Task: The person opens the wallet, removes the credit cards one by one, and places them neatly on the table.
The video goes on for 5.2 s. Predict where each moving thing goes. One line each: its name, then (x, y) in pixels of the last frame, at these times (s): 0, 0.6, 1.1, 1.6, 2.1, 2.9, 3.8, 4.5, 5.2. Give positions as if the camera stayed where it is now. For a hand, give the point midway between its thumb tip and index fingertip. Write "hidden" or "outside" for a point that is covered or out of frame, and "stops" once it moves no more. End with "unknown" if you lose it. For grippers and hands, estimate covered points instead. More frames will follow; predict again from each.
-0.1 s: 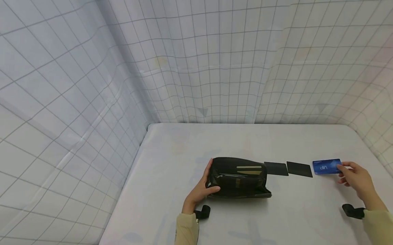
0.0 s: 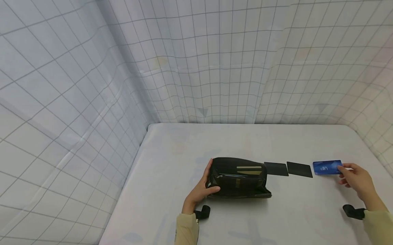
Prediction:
right hand: (333, 166) (334, 173) (333, 175) (333, 176) (333, 177) (332, 174) (266, 164) (257, 169) (255, 170)

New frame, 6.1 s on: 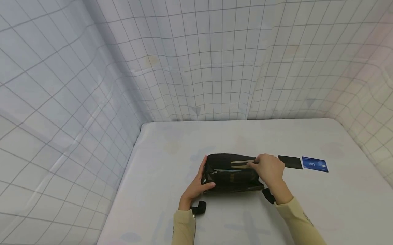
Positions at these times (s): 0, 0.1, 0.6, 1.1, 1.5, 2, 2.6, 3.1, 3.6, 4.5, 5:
gold card with black stripe: (243, 165) (243, 165) (243, 164) (243, 164) (242, 165) (242, 165) (242, 164) (242, 162) (244, 157) (252, 155) (264, 155)
right hand: (245, 164) (244, 165) (245, 168) (243, 166) (245, 165) (244, 164) (244, 161) (245, 159) (248, 156) (256, 150) (268, 152)

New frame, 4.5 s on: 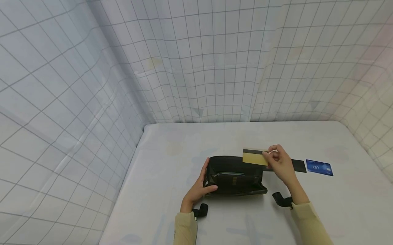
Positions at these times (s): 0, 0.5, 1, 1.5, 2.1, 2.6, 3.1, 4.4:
black zip wallet: (235, 177) (235, 178) (235, 183) (235, 186) (235, 186) stops
gold card with black stripe: (255, 157) (268, 158) (277, 164) (278, 177) (277, 181) stops
right hand: (259, 152) (272, 154) (281, 161) (279, 171) (278, 178) (280, 179) (279, 178) (229, 188)

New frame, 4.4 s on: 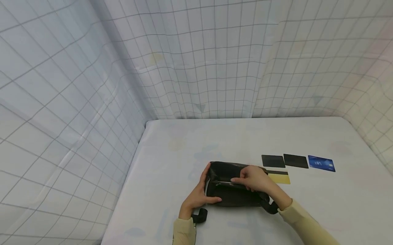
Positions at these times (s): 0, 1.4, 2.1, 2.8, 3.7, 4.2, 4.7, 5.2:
right hand: (231, 183) (234, 182) (235, 178) (234, 175) (232, 172) (232, 171) (233, 171) (235, 169)

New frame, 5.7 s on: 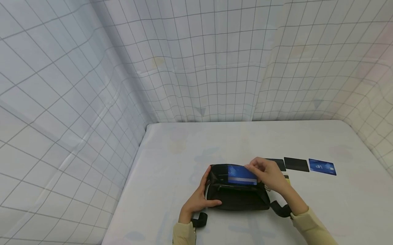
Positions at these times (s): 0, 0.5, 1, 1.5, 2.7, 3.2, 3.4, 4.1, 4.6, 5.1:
blue card with pale stripe: (242, 175) (246, 173) (255, 170) (264, 168) (292, 171) (301, 175) (301, 177) (305, 182) stops
right hand: (241, 169) (246, 168) (256, 165) (267, 167) (296, 168) (302, 168) (302, 171) (307, 174) stops

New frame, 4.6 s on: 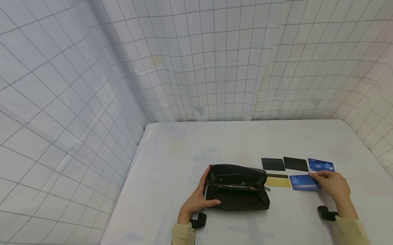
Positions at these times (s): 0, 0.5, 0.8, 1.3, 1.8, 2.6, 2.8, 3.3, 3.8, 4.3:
right hand: (308, 174) (306, 175) (306, 175) (307, 176) (306, 177) (307, 178) (307, 178) (307, 178) (308, 178) (303, 167)

